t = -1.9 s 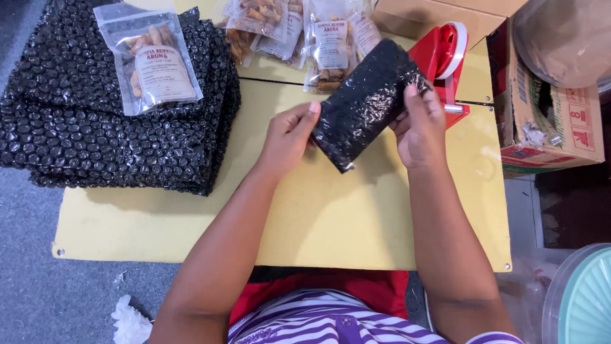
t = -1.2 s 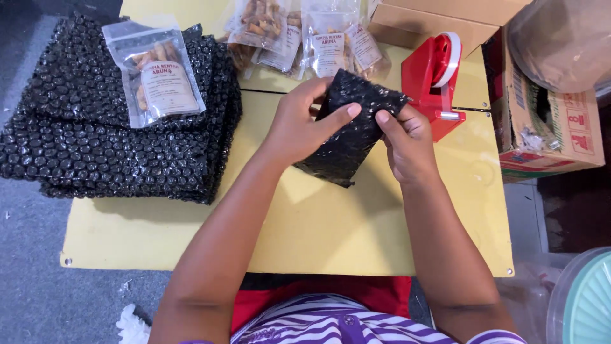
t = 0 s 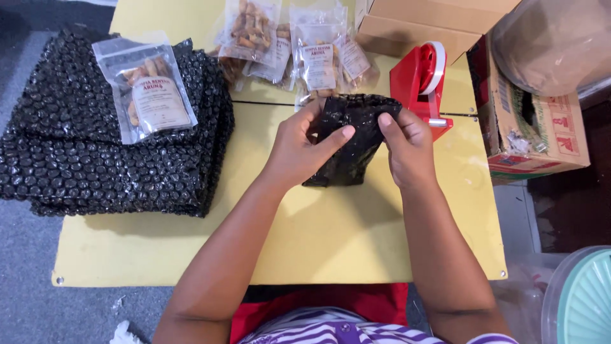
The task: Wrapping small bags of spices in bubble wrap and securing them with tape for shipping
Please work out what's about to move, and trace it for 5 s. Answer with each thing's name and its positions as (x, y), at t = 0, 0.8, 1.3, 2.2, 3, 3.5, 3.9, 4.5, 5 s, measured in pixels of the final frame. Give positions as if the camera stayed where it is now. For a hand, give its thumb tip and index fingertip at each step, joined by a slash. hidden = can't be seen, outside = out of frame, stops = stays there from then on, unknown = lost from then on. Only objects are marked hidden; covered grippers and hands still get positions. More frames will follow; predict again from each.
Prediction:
small black wrapped packet: (350, 139) (339, 127) (346, 107) (321, 137) stops
left hand: (350, 126)/(344, 110) (348, 110)/(338, 99) (321, 114)/(329, 105) (312, 182)/(309, 168) (315, 175)/(314, 171) (314, 173)/(312, 171) (314, 172)/(312, 173) (326, 176)/(320, 172) (315, 173)/(313, 169)
right hand: (383, 115)/(378, 107) (365, 100)/(365, 97) (373, 113)/(370, 117) (342, 179)/(348, 173) (343, 170)/(351, 175) (349, 169)/(350, 161) (340, 170)/(338, 164) (341, 170)/(344, 168) (343, 178)/(348, 168)

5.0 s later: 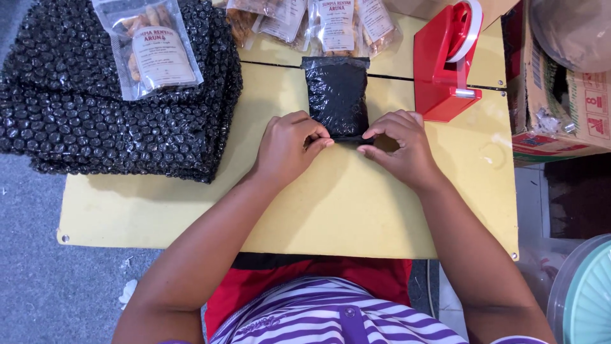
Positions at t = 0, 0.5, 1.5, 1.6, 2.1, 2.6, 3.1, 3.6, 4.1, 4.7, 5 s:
small black wrapped packet: (337, 99) (340, 97) (340, 107) (340, 107) (318, 101) stops
stack of black bubble wrap sheets: (118, 88) (118, 88) (113, 79) (115, 70) (125, 75) (127, 73) (134, 71) (139, 69) (116, 57) (124, 59) (124, 58)
clear labelled snack pouch: (150, 44) (150, 44) (158, 33) (163, 32) (179, 46) (192, 63) (179, 67) (177, 55) (154, 43) (158, 48) (154, 52)
clear pouch showing brown snack rolls: (256, 5) (256, 5) (256, 5) (256, 5) (256, 5) (256, 5) (256, 5) (256, 5) (256, 5) outside outside
left hand: (327, 143)/(325, 138) (330, 147)/(330, 139) (215, 151)/(198, 75) (207, 151)/(199, 77) (171, 167)/(187, 106) (173, 158)/(136, 91) (118, 120)/(50, 73) (121, 75)/(44, 55) (92, 81)/(20, 69) (110, 77)/(4, 43) (102, 77)/outside
right hand: (357, 149)/(364, 138) (367, 137)/(372, 135) (367, 141)/(369, 121) (366, 141)/(368, 120) (371, 111)/(374, 97) (221, 37)/(241, 3) (195, 77)/(211, 14) (210, 56)/(224, 13) (186, 46)/outside outside (244, 17)/(224, 0)

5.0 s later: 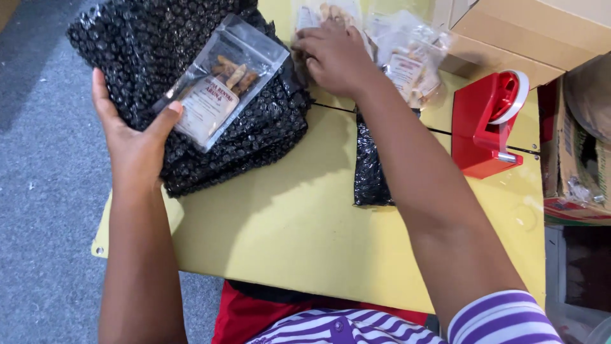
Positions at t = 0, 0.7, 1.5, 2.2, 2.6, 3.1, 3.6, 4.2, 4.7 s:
small black wrapped packet: (372, 161) (372, 161) (372, 161) (413, 172) (445, 156) (407, 173) (413, 171) (423, 184) (425, 182)
stack of black bubble wrap sheets: (196, 88) (250, 64) (234, 65) stops
clear labelled snack pouch: (221, 84) (270, 46) (252, 47) (246, 50) stops
clear labelled snack pouch: (409, 67) (442, 83) (437, 96) stops
clear pouch showing brown snack rolls: (332, 21) (368, 48) (369, 58) stops
clear pouch of dark brown snacks: (302, 65) (348, 67) (337, 74) stops
left hand: (176, 105)/(96, 68) (221, 36)/outside (296, 81)/(281, 23) (389, 172)/(387, 145) (382, 128)/(394, 119) (352, 149)/(349, 123) (374, 197)/(382, 148) (420, 196)/(425, 148) (494, 190)/(492, 148)
right hand: (308, 62)/(291, 44) (360, 67)/(343, 44) (433, 121)/(422, 107) (417, 151)/(439, 123) (411, 177)/(431, 145) (436, 151)/(427, 147) (449, 146)/(440, 135) (544, 133)/(538, 134) (533, 133)/(521, 135)

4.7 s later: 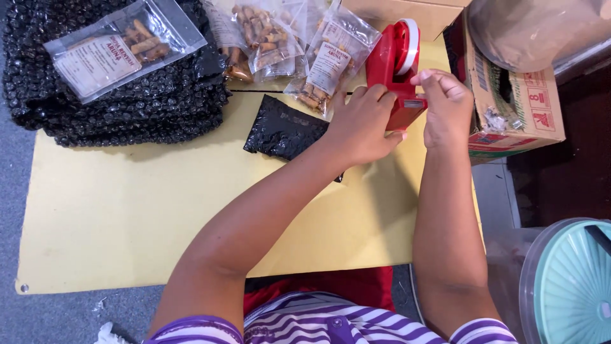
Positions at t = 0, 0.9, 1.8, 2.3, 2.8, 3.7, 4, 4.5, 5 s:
strip of clear tape: (420, 91) (415, 135) (419, 159) (413, 156) (412, 158) (313, 99) (307, 125) (304, 109) (317, 96)
left hand: (400, 137)/(393, 98) (409, 119)/(397, 135) (412, 119)/(412, 129) (410, 118)/(408, 124) (400, 127)/(392, 131) (303, 102)/(307, 96) (294, 101)/(304, 93) (300, 109)/(298, 100) (299, 104)/(310, 101)
right hand: (423, 75)/(414, 79) (418, 135)/(417, 138) (415, 166)/(417, 166) (412, 165)/(416, 168) (413, 172)/(412, 172) (321, 83)/(314, 74) (307, 107)/(308, 97) (309, 95)/(313, 82) (343, 71)/(345, 71)

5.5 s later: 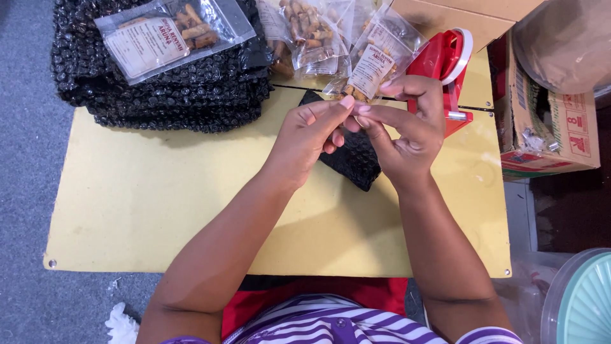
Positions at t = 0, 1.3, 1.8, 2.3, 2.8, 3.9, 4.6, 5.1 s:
strip of clear tape: (355, 110) (354, 111) (356, 116) (362, 118) (369, 117) (360, 109) (348, 177) (319, 167)
left hand: (350, 100)/(360, 109) (350, 104)/(352, 113) (352, 107)/(356, 117) (358, 112)/(365, 114) (365, 118)/(370, 111) (351, 107)/(350, 133) (350, 105)/(352, 89) (359, 130)/(366, 114)
right hand: (359, 112)/(362, 107) (357, 114)/(362, 112) (360, 111)/(367, 114) (372, 107)/(371, 112) (370, 107)/(374, 111) (367, 106)/(371, 102) (378, 148)/(377, 155) (359, 127)/(362, 135)

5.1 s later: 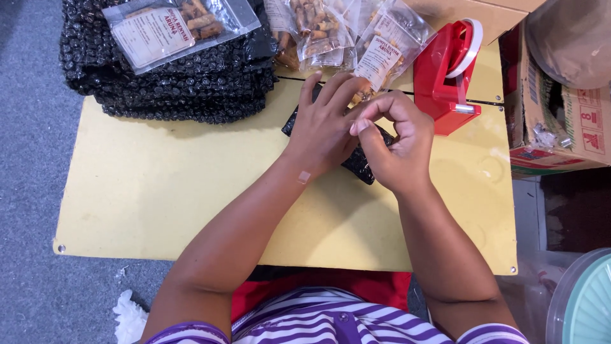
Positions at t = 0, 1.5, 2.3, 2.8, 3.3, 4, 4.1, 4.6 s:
small black wrapped packet: (344, 139) (345, 135) (369, 123) (363, 116) (392, 55) (335, 108) (341, 110) (345, 110)
strip of clear tape: (320, 158) (294, 113) (315, 152) (292, 151) (300, 88) (309, 154) (315, 155) (308, 156)
left hand: (362, 122)/(369, 106) (335, 95)/(338, 80) (364, 156)/(373, 132) (362, 102)/(356, 81) (388, 42)/(394, 26) (330, 158)/(326, 151) (331, 154)/(327, 156) (339, 160)/(333, 155)
right hand: (361, 118)/(363, 126) (336, 130)/(375, 58) (401, 86)/(394, 78) (393, 92)/(399, 71) (425, 33)/(425, 27) (352, 155)/(355, 150) (352, 157)/(356, 154) (356, 158)/(361, 153)

